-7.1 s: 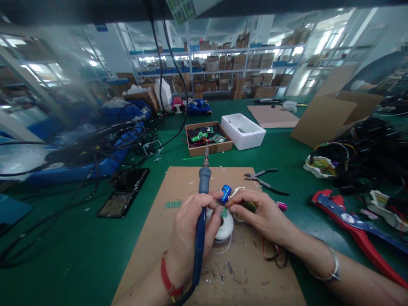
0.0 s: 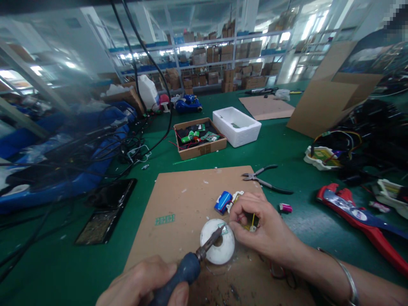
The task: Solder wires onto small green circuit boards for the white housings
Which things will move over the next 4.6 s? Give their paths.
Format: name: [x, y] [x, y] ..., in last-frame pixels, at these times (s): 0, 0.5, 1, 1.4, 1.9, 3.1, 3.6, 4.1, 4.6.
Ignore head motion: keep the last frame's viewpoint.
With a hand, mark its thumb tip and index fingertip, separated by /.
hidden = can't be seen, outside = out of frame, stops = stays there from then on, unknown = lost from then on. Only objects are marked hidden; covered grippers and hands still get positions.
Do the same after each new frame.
white housing with circuit board and wires: [246, 214] [246, 214] [246, 214] [246, 214] [254, 222] [245, 220] [242, 214] stops
right hand: [234, 223]/[237, 228] [234, 222]/[237, 228] [234, 223]/[236, 228] [232, 223]/[233, 224] [258, 218]/[255, 218] [235, 228]/[233, 235] [235, 229]/[235, 238] [232, 227]/[234, 233] [234, 228]/[235, 233]

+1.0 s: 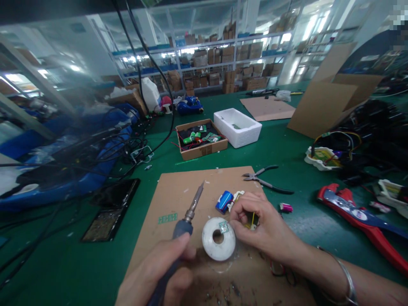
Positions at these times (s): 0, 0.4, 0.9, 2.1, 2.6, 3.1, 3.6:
white solder spool: [218, 239] [225, 239] [225, 241] [225, 241] [226, 241] [227, 241] [222, 242]
white housing with circuit board and wires: [246, 213] [246, 213] [254, 221] [246, 219] [243, 213] stops
right hand: [235, 221]/[237, 226] [233, 222]/[234, 223] [258, 216]/[255, 216] [236, 226]/[234, 233] [236, 227]/[236, 235] [233, 226]/[235, 231] [235, 226]/[236, 231]

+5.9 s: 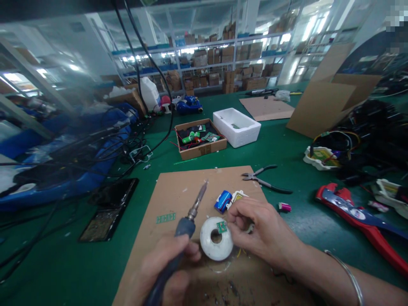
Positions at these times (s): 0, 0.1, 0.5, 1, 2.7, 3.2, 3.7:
blue soldering iron: hidden [185, 236] [206, 235] [206, 236] hidden [207, 231] [205, 232]
small green circuit board: [222, 227] [222, 227] [222, 226] [222, 227] hidden [216, 228] [214, 228]
white housing with circuit board and wires: [241, 212] [241, 212] [241, 212] [247, 217] [252, 226] [262, 244] [264, 248]
right hand: [234, 225]/[234, 230] [234, 224]/[234, 230] [233, 224]/[234, 230] [255, 238]/[245, 237] [253, 228]/[249, 226] [261, 235]/[245, 240] [254, 236]/[247, 248]

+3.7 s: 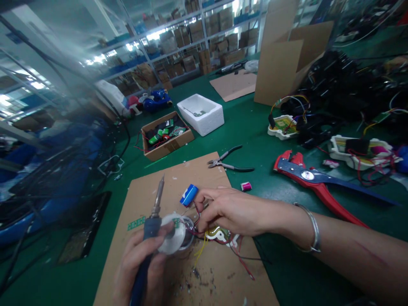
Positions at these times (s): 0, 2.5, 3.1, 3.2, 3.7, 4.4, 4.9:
blue soldering iron: [150, 234] [151, 232] [153, 241] stops
small green circuit board: [176, 224] [177, 225] [182, 222] [183, 221] stops
white housing with circuit board and wires: [220, 231] [211, 224] [197, 221] [194, 226] [202, 234] [198, 227] [196, 222]
right hand: [208, 223]/[201, 236] [202, 231]/[198, 231] [191, 253]/[187, 257] [190, 243]/[190, 247] [195, 223]/[200, 231] [180, 236]/[179, 244] [184, 221]/[184, 228]

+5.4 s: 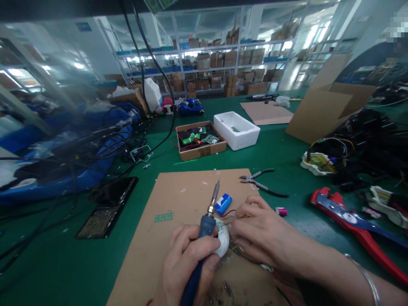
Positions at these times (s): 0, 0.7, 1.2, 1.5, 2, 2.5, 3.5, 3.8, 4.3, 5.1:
blue soldering iron: [205, 235] [206, 237] [206, 237] [206, 236] [208, 235] [208, 234] [166, 263] [192, 239] [206, 238] [206, 238]
left hand: [210, 252]/[219, 246] [213, 253]/[221, 245] [213, 253]/[220, 246] [214, 253]/[221, 245] [214, 253]/[223, 245] [216, 254]/[223, 244] [140, 279]/[155, 269] [196, 274]/[198, 242] [217, 272]/[219, 244] [219, 275]/[220, 244]
right hand: [236, 235]/[238, 243] [229, 226]/[225, 231] [230, 229]/[225, 232] [231, 229]/[226, 232] [230, 230]/[226, 233] [229, 230]/[226, 234] [232, 230]/[223, 232] [232, 232]/[226, 235] [230, 235]/[226, 238] [231, 234]/[234, 243]

